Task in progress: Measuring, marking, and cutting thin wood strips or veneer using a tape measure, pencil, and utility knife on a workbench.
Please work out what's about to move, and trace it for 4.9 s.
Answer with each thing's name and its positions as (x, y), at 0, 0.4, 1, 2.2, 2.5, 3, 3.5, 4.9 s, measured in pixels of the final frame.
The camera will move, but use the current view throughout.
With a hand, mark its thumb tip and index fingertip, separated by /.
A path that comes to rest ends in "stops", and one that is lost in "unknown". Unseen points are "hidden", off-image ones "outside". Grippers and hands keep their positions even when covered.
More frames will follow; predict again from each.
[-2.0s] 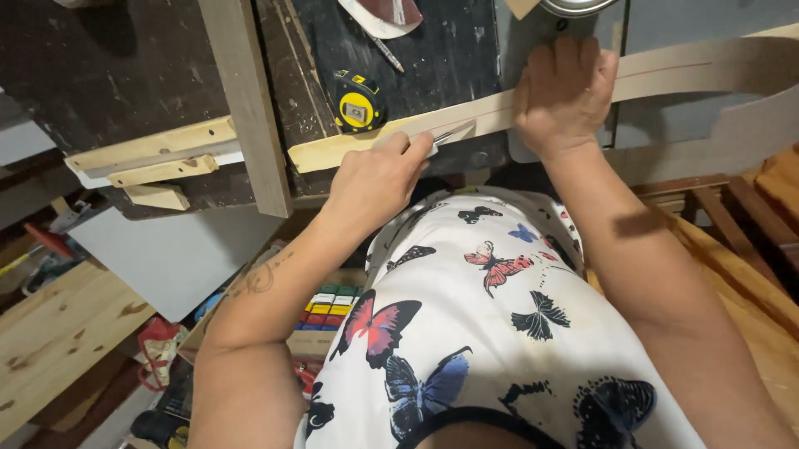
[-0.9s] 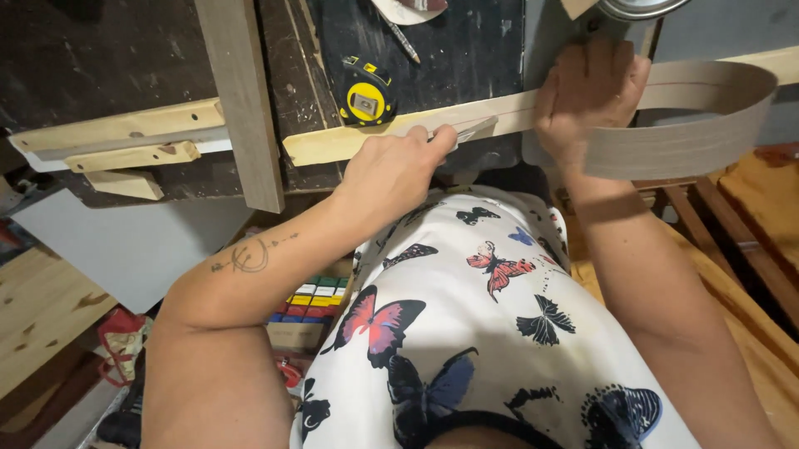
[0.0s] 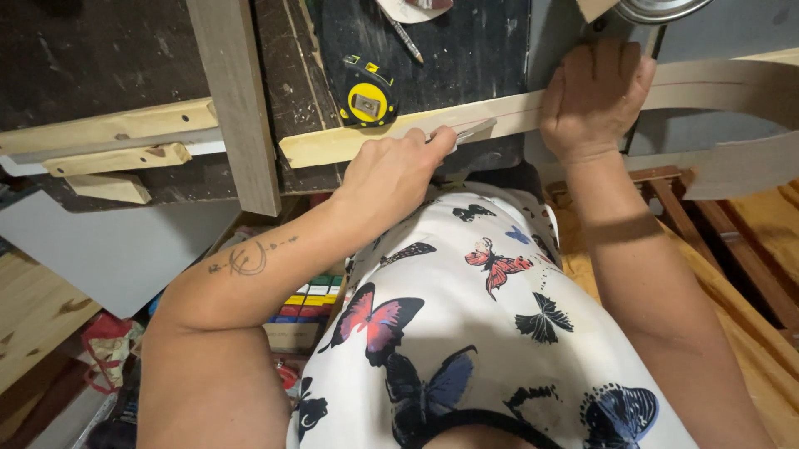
metal utility knife: (458, 135) (450, 139) (430, 145) (475, 151) (491, 135) (494, 131) (500, 129) (493, 128)
long flexible wood veneer strip: (668, 84) (668, 85) (670, 87) (723, 103) (751, 74) (746, 74) (735, 74) (739, 71)
left hand: (409, 158)/(434, 144) (399, 163)/(427, 145) (384, 171)/(406, 155) (473, 167)/(468, 151) (476, 158)/(475, 141) (449, 154)/(475, 136) (458, 153)/(474, 139) (445, 155)/(466, 136)
right hand: (562, 69)/(579, 75) (563, 71)/(578, 78) (563, 71)/(581, 76) (611, 59)/(612, 59) (610, 49)/(632, 50) (611, 48)/(635, 56) (607, 51)/(633, 47) (616, 54)/(638, 38)

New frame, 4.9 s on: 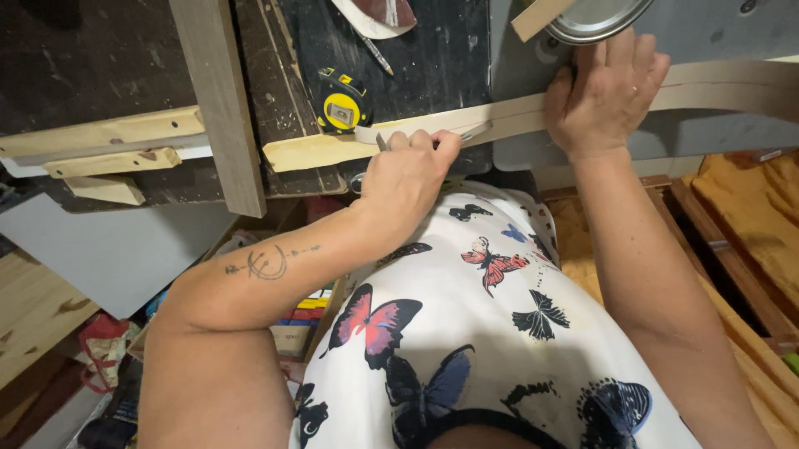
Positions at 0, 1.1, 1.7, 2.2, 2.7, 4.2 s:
metal utility knife: (459, 136) (448, 141) (428, 146) (383, 147) (313, 158) (302, 143)
long flexible wood veneer strip: (674, 85) (674, 87) (674, 88) (649, 106) (563, 126) (585, 139)
left hand: (416, 161)/(433, 143) (406, 165)/(421, 147) (390, 170)/(403, 154) (372, 168)/(380, 146) (311, 170)/(309, 152) (333, 164)/(318, 151)
right hand: (566, 68)/(585, 53) (568, 67)/(586, 56) (564, 72)/(586, 51) (558, 73)/(577, 80) (490, 81)/(509, 79) (489, 118)/(511, 121)

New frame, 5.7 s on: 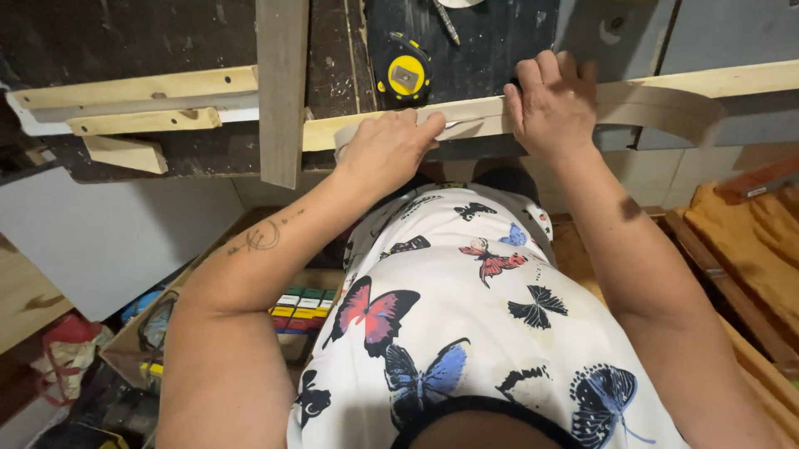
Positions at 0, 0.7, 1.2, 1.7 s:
left hand: (429, 139)/(427, 128) (417, 142)/(437, 121) (411, 139)/(428, 125) (407, 139)/(424, 125)

